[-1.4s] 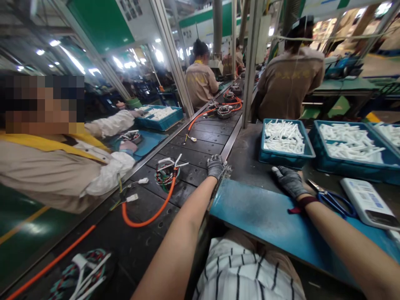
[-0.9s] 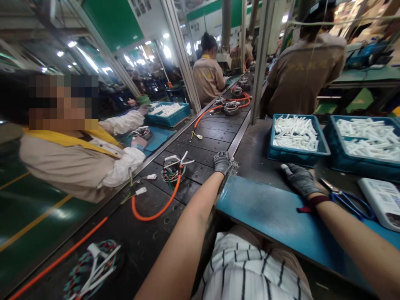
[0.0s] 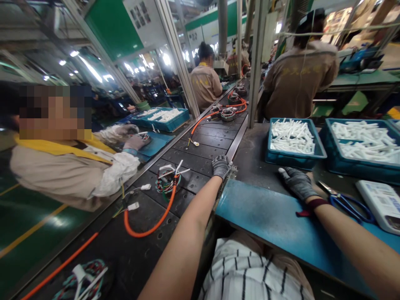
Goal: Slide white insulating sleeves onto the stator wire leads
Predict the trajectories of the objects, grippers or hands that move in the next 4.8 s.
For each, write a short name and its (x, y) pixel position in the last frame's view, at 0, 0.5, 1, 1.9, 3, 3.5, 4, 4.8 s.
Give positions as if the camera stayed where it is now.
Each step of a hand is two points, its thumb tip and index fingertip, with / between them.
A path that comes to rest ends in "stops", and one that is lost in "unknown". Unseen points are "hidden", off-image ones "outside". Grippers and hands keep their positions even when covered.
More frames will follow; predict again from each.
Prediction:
bunch of white insulating sleeves: (281, 171) (282, 172) (283, 171) (291, 146) hidden (283, 165) (274, 170) (278, 167)
right hand: (279, 171)/(280, 173) (280, 171)/(280, 172) (279, 171)/(281, 173) (287, 147)/(289, 146) unknown

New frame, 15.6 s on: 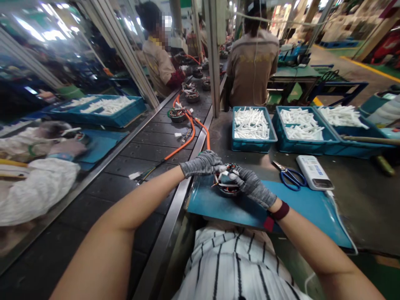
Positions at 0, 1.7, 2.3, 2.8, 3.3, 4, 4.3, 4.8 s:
stator with orange cable: (228, 180) (220, 168) (220, 166) (222, 163) (226, 166) stops
bunch of white insulating sleeves: (233, 175) (239, 174) (239, 167) (233, 174) (238, 176) (251, 175) (238, 173) (238, 175)
right hand: (229, 174)/(223, 171) (235, 177)/(231, 181) (235, 168)/(232, 166) (230, 173)/(222, 172) (238, 178)/(234, 176) (249, 177)/(244, 172) (241, 178)/(235, 172) (236, 177)/(231, 171)

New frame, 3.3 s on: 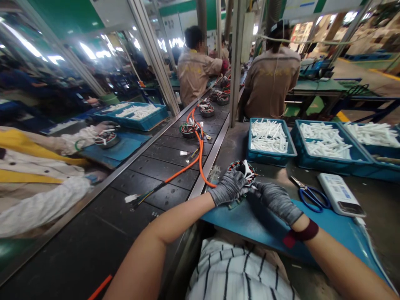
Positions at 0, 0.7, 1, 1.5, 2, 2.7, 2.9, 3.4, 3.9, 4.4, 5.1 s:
bunch of white insulating sleeves: (253, 187) (267, 188) (254, 184) (254, 187) (253, 186) (263, 177) (263, 178) (283, 179) (270, 182) stops
left hand: (248, 187)/(245, 180) (246, 185)/(243, 179) (246, 186)/(251, 180) (246, 185)/(253, 176) stops
right hand: (253, 190)/(249, 187) (265, 190)/(259, 184) (256, 190)/(250, 183) (251, 188)/(246, 182) (250, 186)/(247, 187) (263, 176)/(258, 172) (261, 178)/(262, 181) (278, 175)/(282, 184) (268, 182)/(265, 174) (268, 178)/(267, 173) (267, 177)/(265, 172)

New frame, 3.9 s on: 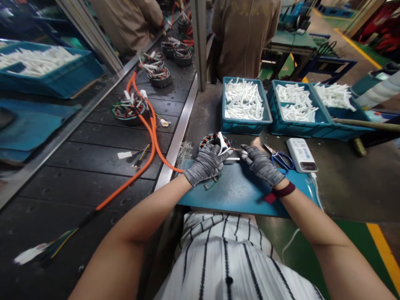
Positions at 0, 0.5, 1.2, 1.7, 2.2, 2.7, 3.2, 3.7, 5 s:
bunch of white insulating sleeves: (244, 154) (244, 151) (245, 153) (238, 149) (229, 143) (234, 151) (240, 156) (235, 152) (234, 149)
left hand: (222, 162)/(229, 150) (221, 162)/(229, 151) (222, 161)/(229, 151) (222, 162)/(230, 151) (217, 150)/(222, 146) (224, 154)/(225, 155) stops
right hand: (242, 155)/(239, 147) (243, 151)/(242, 146) (242, 151)/(240, 145) (236, 150)/(234, 146) (226, 150)/(223, 149) (230, 152)/(230, 158) (239, 155)/(241, 159) (236, 154)/(232, 152) (229, 147)/(229, 155)

